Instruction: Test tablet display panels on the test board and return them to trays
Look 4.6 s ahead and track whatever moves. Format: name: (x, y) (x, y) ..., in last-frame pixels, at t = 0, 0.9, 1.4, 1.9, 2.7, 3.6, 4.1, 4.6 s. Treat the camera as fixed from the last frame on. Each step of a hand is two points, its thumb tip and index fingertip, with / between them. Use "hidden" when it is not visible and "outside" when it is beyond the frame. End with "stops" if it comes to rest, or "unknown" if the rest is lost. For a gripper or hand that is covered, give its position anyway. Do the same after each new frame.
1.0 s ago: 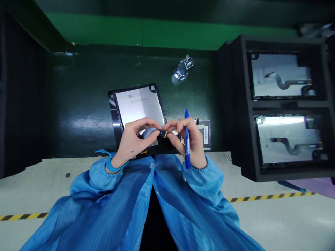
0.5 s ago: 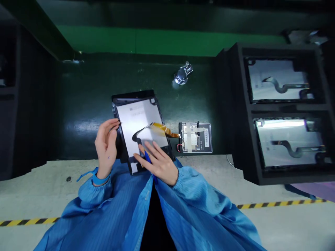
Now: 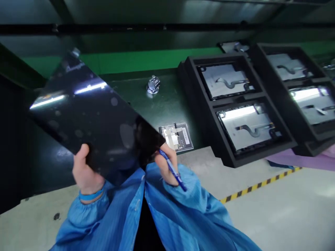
tablet display panel: hidden hidden hidden (126, 140) (135, 146) (148, 149) (141, 146) (144, 147)
blue pen: (155, 155) (188, 136) (187, 136) (180, 140) (190, 113) (229, 172) (188, 139) (152, 109)

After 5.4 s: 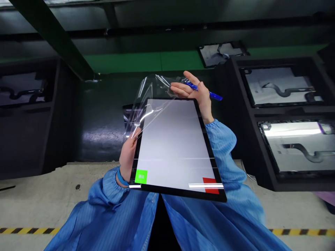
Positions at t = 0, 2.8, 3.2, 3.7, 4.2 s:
tablet display panel: (173, 145) (163, 134) (160, 133) (143, 130) (142, 131)
blue pen: (203, 90) (192, 170) (180, 152) (215, 145) (213, 148)
left hand: (138, 138)/(127, 123) (140, 139)/(146, 136) (137, 138)/(145, 136) (120, 141)/(121, 141) (124, 139)/(124, 141)
right hand: (200, 80)/(184, 74) (156, 162)/(153, 140) (167, 144)/(164, 139) (206, 134)/(202, 133) (202, 133)/(196, 132)

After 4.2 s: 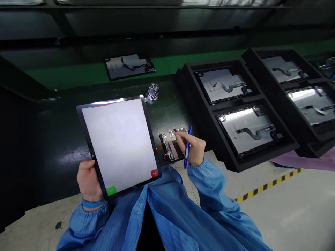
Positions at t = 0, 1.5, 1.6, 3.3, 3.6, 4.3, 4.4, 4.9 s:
tablet display panel: (120, 146) (119, 156) (119, 156) (156, 57) stops
tablet display panel: (98, 140) (98, 140) (98, 140) (98, 140) (98, 140) (113, 153) (75, 158) (124, 141)
blue pen: (187, 147) (154, 153) (154, 153) (180, 92) (180, 93) (173, 144) (182, 142) (169, 151)
orange flex cable: (159, 149) (139, 149) (139, 150) (154, 151) (154, 151) (148, 147) (161, 142) (150, 154)
left hand: (100, 160)/(100, 162) (131, 150)/(136, 150) (134, 151)/(136, 152) (170, 39)/(166, 44) (152, 57)/(152, 61) (124, 178)/(120, 158) (91, 181)/(75, 169) (127, 171)/(133, 174)
right hand: (175, 135)/(171, 135) (139, 150)/(149, 149) (139, 151)/(148, 150) (178, 83)/(175, 80) (179, 82)/(174, 82) (157, 150)/(154, 144) (163, 144)/(160, 137) (151, 148)/(150, 150)

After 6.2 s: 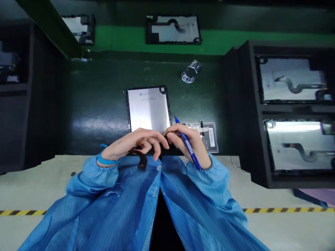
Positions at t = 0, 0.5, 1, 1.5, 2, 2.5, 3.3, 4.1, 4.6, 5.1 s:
tablet display panel: (149, 119) (149, 119) (149, 119) (149, 119) (149, 119) (149, 119) (149, 119) (171, 101) (123, 129) (140, 126)
blue pen: (187, 143) (187, 143) (188, 143) (187, 144) (187, 146) (199, 164) (177, 153) (207, 144) (220, 140) (216, 139)
orange flex cable: (167, 132) (169, 134) (168, 134) (167, 135) (169, 138) (175, 132) stops
left hand: (160, 132)/(163, 154) (161, 128)/(159, 135) (160, 126)/(158, 133) (161, 129)/(159, 135) (164, 133)/(162, 137) (132, 118)/(134, 108) (132, 120)/(136, 109) (145, 119)/(151, 119) (96, 124)/(104, 119) (112, 122)/(127, 122)
right hand: (166, 133)/(165, 136) (166, 134)/(166, 138) (166, 133)/(165, 137) (166, 134)/(165, 139) (164, 136)/(168, 143) (173, 141)/(174, 142) (153, 137)/(159, 145) unknown

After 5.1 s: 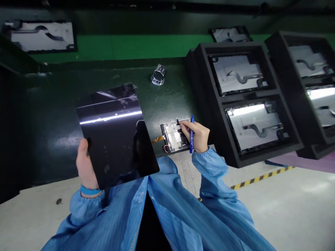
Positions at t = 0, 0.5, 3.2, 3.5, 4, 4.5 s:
tablet display panel: (118, 136) (129, 137) (137, 142) (138, 146) (146, 142) (145, 141)
blue pen: (192, 134) (174, 160) (150, 111) (177, 90) (171, 87) (171, 86)
left hand: (84, 139)/(103, 135) (105, 145)/(109, 146) (114, 148)/(119, 147) (108, 140)/(123, 134) (104, 131)/(108, 120) (107, 134)/(107, 125)
right hand: (182, 124)/(179, 123) (161, 148)/(150, 144) (131, 139)/(129, 68) (161, 90)/(147, 49) (163, 71)/(147, 69) (163, 69)/(148, 69)

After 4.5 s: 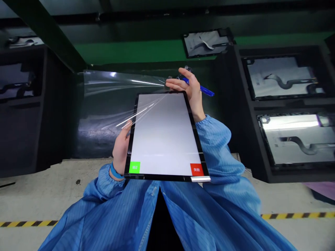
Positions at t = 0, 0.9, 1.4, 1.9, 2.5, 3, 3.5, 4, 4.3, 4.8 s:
tablet display panel: (165, 136) (153, 123) (146, 124) (146, 125) (150, 167) (142, 143) (143, 140) (143, 140) (142, 142) (163, 93)
blue pen: (198, 86) (182, 141) (208, 138) (209, 136) (203, 122) (205, 128) (180, 139) (190, 126) (187, 90) (195, 84)
orange flex cable: hidden hidden (180, 137) (180, 137) (180, 133) (181, 129) (166, 133) (165, 138) stops
left hand: (133, 124)/(133, 117) (127, 128)/(134, 123) (123, 132)/(118, 128) (126, 131)/(123, 132) (130, 139)/(148, 133) (123, 129)/(139, 122) (157, 134)/(159, 136) (139, 133)/(144, 144) (124, 162)/(123, 171) unknown
right hand: (193, 69)/(176, 69) (167, 133)/(161, 131) (202, 128)/(198, 127) (204, 126)/(199, 126) (177, 120)/(184, 105) (181, 126)/(195, 120) (163, 135)/(174, 132) (173, 116)/(180, 114) (185, 88)/(184, 68) (190, 79)/(189, 63)

